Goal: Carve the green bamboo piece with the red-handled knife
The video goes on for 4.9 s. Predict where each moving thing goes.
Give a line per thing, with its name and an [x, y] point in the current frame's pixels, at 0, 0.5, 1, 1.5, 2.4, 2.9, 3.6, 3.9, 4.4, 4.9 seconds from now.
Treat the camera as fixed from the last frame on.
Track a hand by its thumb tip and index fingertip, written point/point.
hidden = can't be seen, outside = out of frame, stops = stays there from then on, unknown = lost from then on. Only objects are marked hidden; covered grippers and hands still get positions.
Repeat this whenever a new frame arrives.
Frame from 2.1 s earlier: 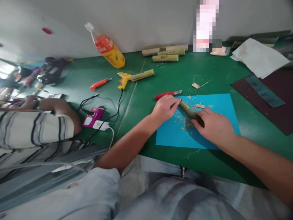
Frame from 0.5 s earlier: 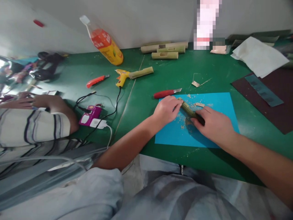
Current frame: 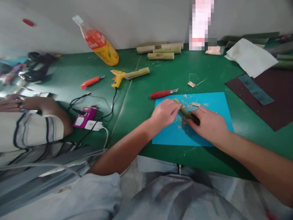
small dark sandpaper strip: [179, 107] [185, 111] [187, 112] [178, 106] [178, 108] [188, 112] [180, 108] [174, 101] [174, 104] [176, 102]
left hand: [181, 109]/[183, 108] [182, 110]/[184, 110] [182, 111]/[184, 110] [179, 109]/[182, 105] [179, 109]/[182, 106] [181, 111]/[184, 108] [178, 107]/[181, 105] [177, 107]/[179, 104] [174, 105]/[176, 101] [177, 106]/[180, 104]

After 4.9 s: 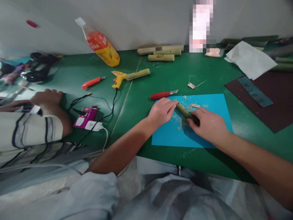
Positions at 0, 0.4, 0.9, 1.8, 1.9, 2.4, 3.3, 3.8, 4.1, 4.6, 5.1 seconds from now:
small dark sandpaper strip: [176, 104] [174, 102] [177, 104] [184, 112] [176, 102] [184, 111] [177, 105] [175, 104] [180, 107] [184, 111] [176, 102]
left hand: [177, 108]/[180, 105] [172, 102]/[175, 100] [179, 109]/[182, 106] [180, 111]/[184, 108] [178, 108]/[181, 106] [179, 109]/[183, 107] [176, 105]/[179, 104] [174, 104]/[176, 102] [177, 106]/[178, 104] [180, 111]/[182, 108] [179, 110]/[182, 108]

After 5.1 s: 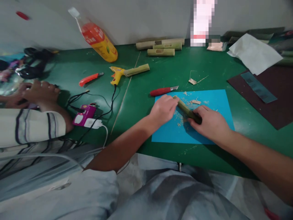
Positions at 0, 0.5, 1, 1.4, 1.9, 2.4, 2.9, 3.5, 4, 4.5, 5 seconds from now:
small dark sandpaper strip: [177, 100] [176, 99] [180, 104] [180, 106] [175, 98] [184, 109] [189, 113] [184, 111] [185, 111] [176, 99] [176, 101]
left hand: [180, 107]/[182, 105] [179, 107]/[182, 105] [180, 110]/[183, 107] [181, 110]/[184, 107] [179, 108]/[182, 105] [181, 110]/[184, 108] [181, 111]/[185, 108] [179, 108]/[182, 106] [182, 112]/[185, 109] [176, 97]/[178, 101] [177, 102]/[177, 100]

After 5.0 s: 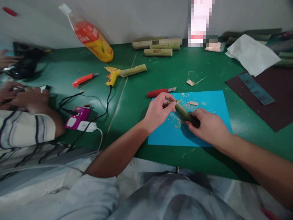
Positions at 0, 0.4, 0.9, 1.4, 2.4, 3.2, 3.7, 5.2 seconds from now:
small dark sandpaper strip: [174, 101] [172, 101] [172, 99] [183, 106] [174, 100] [176, 103] [175, 100] [189, 117]
left hand: [175, 103]/[175, 101] [174, 103]/[174, 101] [172, 103]/[175, 101] [180, 110]/[182, 110] [179, 111]/[182, 109] [178, 109]/[180, 106] [178, 109]/[180, 106] [180, 115]/[183, 113]
right hand: [189, 122]/[191, 119] [188, 121]/[191, 119] [188, 121]/[191, 119] [188, 121]/[191, 119] [188, 120]/[191, 118] [189, 125]/[194, 124] stops

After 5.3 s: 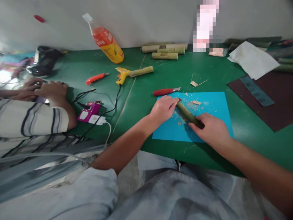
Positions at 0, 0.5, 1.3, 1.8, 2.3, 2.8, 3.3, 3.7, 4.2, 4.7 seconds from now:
small dark sandpaper strip: [179, 100] [184, 105] [183, 106] [185, 104] [181, 97] [178, 101] [177, 101] [177, 101] [177, 100] [184, 103]
left hand: [182, 111]/[184, 109] [181, 110]/[184, 108] [182, 109]/[185, 106] [183, 109]/[185, 106] [176, 96]/[180, 99] [179, 102]/[182, 100] [178, 103]/[181, 100] [178, 104]/[180, 100] [178, 106]/[179, 100] [178, 113]/[187, 105]

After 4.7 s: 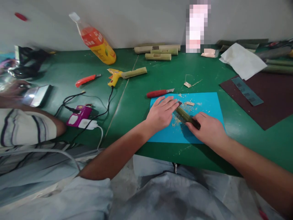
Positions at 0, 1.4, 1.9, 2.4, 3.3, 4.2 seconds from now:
small dark sandpaper strip: [178, 104] [175, 108] [179, 110] [174, 105] [166, 102] [165, 102]
left hand: [172, 114]/[181, 106] [174, 110]/[178, 105] [177, 111]/[180, 108] [172, 108]/[177, 102] [169, 105]/[173, 102] [166, 103]/[170, 98]

